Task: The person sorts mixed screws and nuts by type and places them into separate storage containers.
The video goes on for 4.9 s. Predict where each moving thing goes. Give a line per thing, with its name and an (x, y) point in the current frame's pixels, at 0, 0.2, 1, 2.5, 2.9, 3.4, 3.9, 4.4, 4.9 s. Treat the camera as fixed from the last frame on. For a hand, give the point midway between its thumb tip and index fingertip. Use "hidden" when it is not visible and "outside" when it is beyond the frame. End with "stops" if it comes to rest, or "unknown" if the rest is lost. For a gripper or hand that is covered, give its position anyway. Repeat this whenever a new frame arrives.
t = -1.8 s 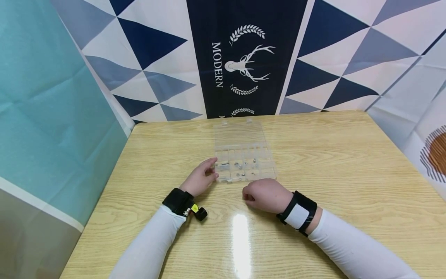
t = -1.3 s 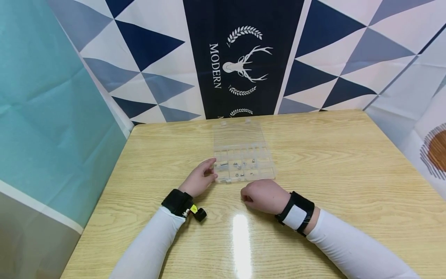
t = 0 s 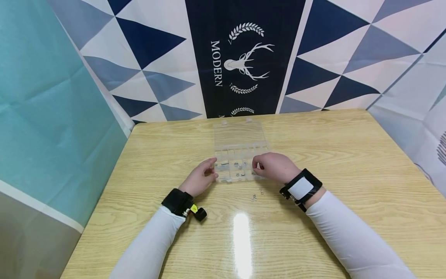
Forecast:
small metal screw: (254, 196) (254, 196) (254, 196) (255, 194) (252, 193) (253, 193) (253, 191) (255, 169) (254, 169)
right hand: (262, 170) (262, 171) (261, 184) (263, 193) (262, 195) (264, 196) (265, 192) (263, 170) (262, 169)

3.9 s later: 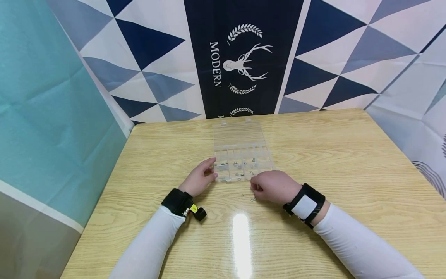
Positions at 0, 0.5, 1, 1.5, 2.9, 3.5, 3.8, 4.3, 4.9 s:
small metal screw: (252, 191) (254, 169) (253, 169) hidden hidden hidden hidden hidden hidden
small metal screw: (242, 195) (242, 195) (242, 195) (242, 195) (242, 192) (248, 177) (252, 172) (251, 172) hidden
right hand: (264, 192) (262, 170) (261, 168) (258, 175) (253, 191) (257, 178) (262, 173) stops

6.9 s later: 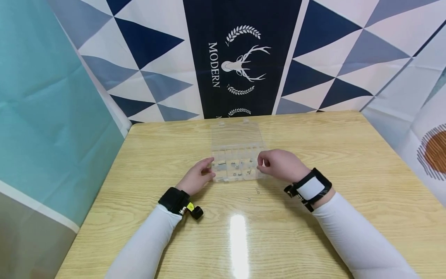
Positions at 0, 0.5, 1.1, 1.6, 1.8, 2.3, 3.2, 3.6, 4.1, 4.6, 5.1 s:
small metal nut: (259, 167) (261, 155) (263, 158) (258, 159) stops
small metal nut: (249, 200) (249, 200) (249, 200) (249, 200) (249, 200) (249, 200) (248, 198) (247, 195) (253, 165) (258, 159) (264, 158)
right hand: (267, 168) (271, 156) (271, 159) (268, 162) (263, 171) (258, 196) (259, 201) (259, 198) (261, 167) (267, 159) (272, 159)

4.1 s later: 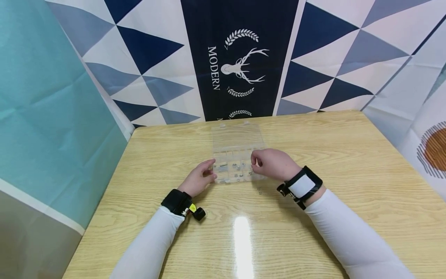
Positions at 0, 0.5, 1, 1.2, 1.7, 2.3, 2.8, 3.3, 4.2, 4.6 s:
small metal nut: (253, 166) (258, 160) (264, 159) (265, 159) hidden hidden hidden hidden hidden hidden
small metal nut: (260, 193) (260, 193) (260, 193) (260, 193) (260, 193) (260, 193) (259, 192) (258, 191) (256, 185) (251, 171)
right hand: (261, 167) (267, 160) (272, 159) (272, 159) (271, 166) (268, 182) (268, 194) (268, 194) (267, 186) (259, 172)

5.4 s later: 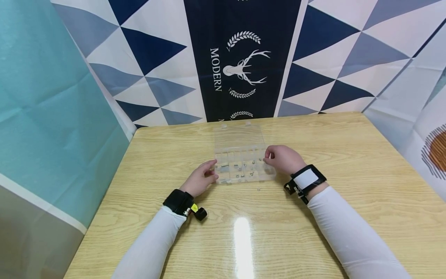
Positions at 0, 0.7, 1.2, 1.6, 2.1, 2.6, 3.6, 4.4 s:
small metal nut: (259, 189) (259, 189) (259, 189) (259, 189) (258, 188) (258, 188) (249, 174) (264, 158)
right hand: (273, 160) (273, 159) (271, 169) (265, 180) (266, 189) (268, 190) (256, 175) (272, 158)

